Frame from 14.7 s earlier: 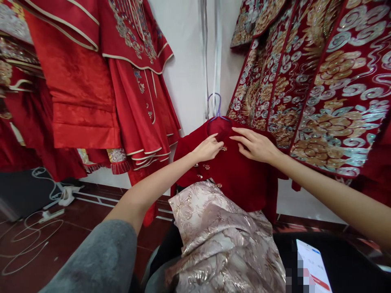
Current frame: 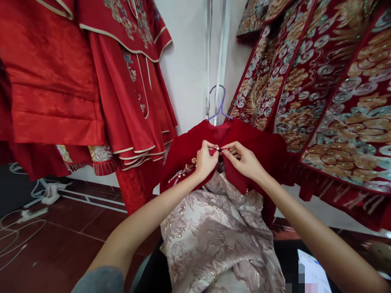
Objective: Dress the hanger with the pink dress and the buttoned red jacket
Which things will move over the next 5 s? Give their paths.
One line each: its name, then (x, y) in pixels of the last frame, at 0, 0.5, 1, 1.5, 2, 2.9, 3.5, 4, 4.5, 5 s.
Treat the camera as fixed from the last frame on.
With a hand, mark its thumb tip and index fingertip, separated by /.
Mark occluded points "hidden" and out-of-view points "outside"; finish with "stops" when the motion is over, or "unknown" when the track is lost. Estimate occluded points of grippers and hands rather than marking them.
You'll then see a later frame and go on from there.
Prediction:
red buttoned jacket: (235, 145) (230, 145) (229, 146) (226, 150) (227, 156) (228, 162) stops
left hand: (216, 153)/(214, 149) (215, 153)/(213, 150) (220, 153)/(217, 153) (221, 154)/(219, 154) (212, 165)/(210, 159) (194, 166)/(206, 163) (187, 164)/(190, 163) (187, 165)/(190, 163) (194, 168)/(192, 163) (195, 165)/(193, 162)
right hand: (225, 155)/(223, 152) (220, 152)/(221, 150) (221, 150)/(221, 147) (221, 150)/(223, 147) (217, 175)/(228, 154) (207, 176)/(203, 168) (208, 180)/(203, 173) (200, 170)/(198, 166) (199, 166)/(194, 164) (198, 165)/(194, 163)

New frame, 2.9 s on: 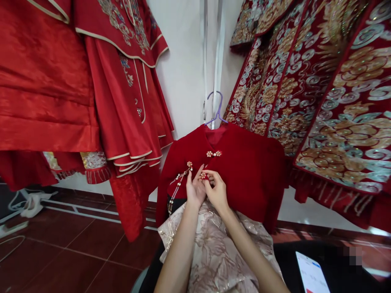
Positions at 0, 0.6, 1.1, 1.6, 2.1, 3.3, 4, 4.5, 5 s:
left hand: (193, 170)/(205, 167) (186, 168)/(189, 167) (186, 169)/(189, 167) (193, 172)/(191, 166) (194, 169)/(192, 165) (186, 185)/(188, 183) (191, 192)/(190, 188) (197, 193)/(198, 191) (196, 197)/(198, 192)
right hand: (207, 180)/(203, 172) (208, 184)/(203, 177) (200, 174)/(197, 170) (198, 170)/(193, 168) (198, 169)/(194, 167) (217, 198)/(213, 197) (209, 196)/(212, 193) (207, 195)/(210, 196) (204, 194)/(205, 195)

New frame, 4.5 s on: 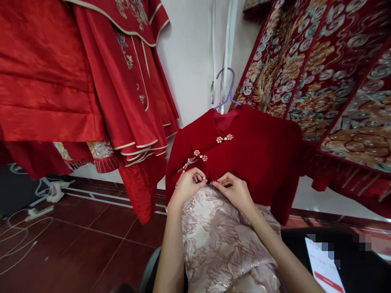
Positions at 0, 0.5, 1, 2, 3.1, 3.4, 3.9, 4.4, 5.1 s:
left hand: (205, 181)/(206, 179) (204, 185)/(206, 180) (207, 184)/(207, 181) (195, 166)/(196, 167) (208, 184)/(206, 183) (207, 184)/(206, 183) (207, 183)/(206, 183) (207, 182)/(207, 181) (206, 171)/(205, 170)
right hand: (216, 182)/(219, 184) (212, 182)/(213, 183) (212, 182)/(212, 182) (231, 172)/(229, 170) (214, 187)/(215, 186) (213, 186)/(214, 186) (213, 187)/(214, 186) (213, 187)/(214, 186) (216, 187)/(217, 187)

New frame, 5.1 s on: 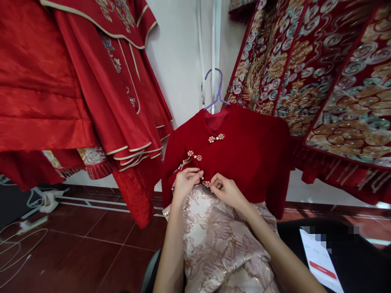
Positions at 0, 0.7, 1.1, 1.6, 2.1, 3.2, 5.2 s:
pink brocade dress: (220, 242) (220, 242) (220, 242) (220, 242) (220, 242) (220, 242) (228, 216)
red buttoned jacket: (227, 152) (228, 152) (229, 154) (236, 151) (234, 155) (239, 153) (178, 160)
purple wire hanger: (218, 98) (218, 98) (218, 98) (218, 98) (218, 98) (218, 98) (219, 114)
left hand: (200, 171)/(199, 169) (195, 157)/(197, 155) (207, 150)/(209, 155) (222, 138)/(220, 137) (221, 138)/(218, 139) (199, 148)/(191, 148) unknown
right hand: (211, 186)/(212, 186) (216, 189)/(217, 190) (225, 192)/(226, 192) (270, 179)/(273, 181) (276, 173)/(273, 172) (196, 149)/(212, 133) (253, 122)/(257, 124)

